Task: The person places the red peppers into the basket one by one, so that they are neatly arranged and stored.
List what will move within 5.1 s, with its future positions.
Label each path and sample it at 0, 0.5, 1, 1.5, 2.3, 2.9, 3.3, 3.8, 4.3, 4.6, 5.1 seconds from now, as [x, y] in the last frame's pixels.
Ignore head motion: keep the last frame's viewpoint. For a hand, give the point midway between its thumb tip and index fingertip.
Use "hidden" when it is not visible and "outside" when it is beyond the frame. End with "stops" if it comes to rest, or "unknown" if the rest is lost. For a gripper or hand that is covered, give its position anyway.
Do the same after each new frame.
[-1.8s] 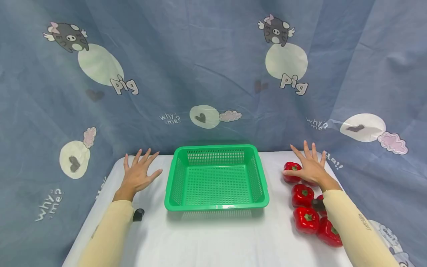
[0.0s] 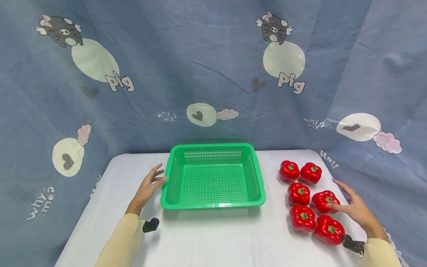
red bell pepper: [326, 202] [326, 202] [326, 202] [326, 202] [329, 196] [331, 185] [324, 178] [312, 170] [290, 161] [276, 158] [257, 153]
right hand: [322, 191] [317, 197] [318, 199] [318, 200] [322, 193] [325, 182] [319, 173] [307, 165] [286, 157] [272, 154] [253, 150]

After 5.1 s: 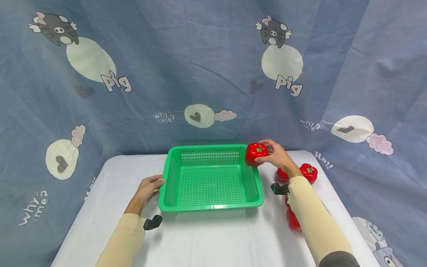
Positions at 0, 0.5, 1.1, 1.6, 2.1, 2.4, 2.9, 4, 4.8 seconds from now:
red bell pepper: [256, 154] [239, 155] [223, 158] [215, 163] [204, 161] [197, 163] [189, 164] [186, 164] [186, 164]
right hand: [251, 151] [233, 151] [217, 154] [209, 159] [198, 158] [192, 160] [184, 161] [184, 160] [213, 157]

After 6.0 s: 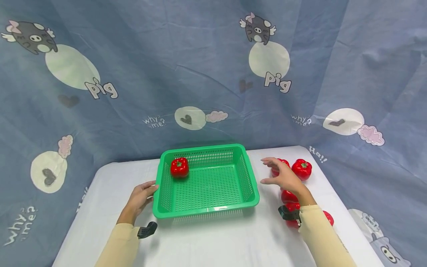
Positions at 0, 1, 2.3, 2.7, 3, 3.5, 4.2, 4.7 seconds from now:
red bell pepper: [290, 195] [290, 195] [290, 189] [289, 184] [285, 178] [277, 171] [257, 161] [240, 159]
right hand: [254, 169] [280, 182] [283, 187] [281, 182] [278, 176] [270, 168] [250, 158] [233, 156]

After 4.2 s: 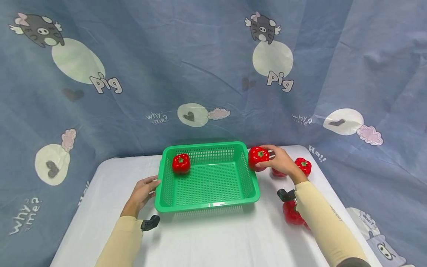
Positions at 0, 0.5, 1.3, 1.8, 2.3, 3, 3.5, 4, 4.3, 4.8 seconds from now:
red bell pepper: [259, 159] [241, 157] [216, 159] [207, 160] [204, 162] [200, 162] stops
right hand: [252, 155] [235, 153] [209, 157] [199, 159] [197, 160] [194, 159] [197, 158] [208, 158] [216, 158] [232, 162]

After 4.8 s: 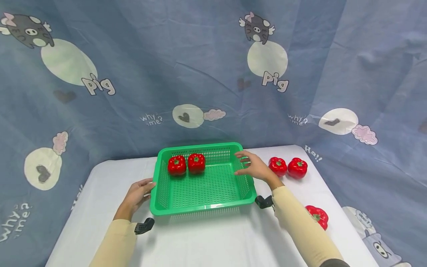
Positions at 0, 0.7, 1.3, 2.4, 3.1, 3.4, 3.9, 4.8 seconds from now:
red bell pepper: [292, 213] [292, 213] [292, 213] [292, 211] [290, 208] [287, 204] [280, 195] [272, 176]
right hand: [228, 163] [254, 170] [275, 186] [282, 210] [280, 207] [277, 202] [271, 192] [264, 173]

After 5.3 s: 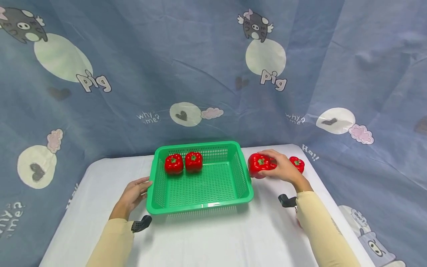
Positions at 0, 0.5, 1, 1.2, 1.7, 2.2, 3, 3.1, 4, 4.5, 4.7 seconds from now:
red bell pepper: [259, 165] [244, 159] [233, 156] [229, 155] [222, 157] [217, 158] [213, 161] stops
right hand: [252, 163] [237, 156] [226, 153] [222, 152] [214, 154] [210, 156] [206, 158] [206, 158] [210, 156] [216, 160] [220, 162]

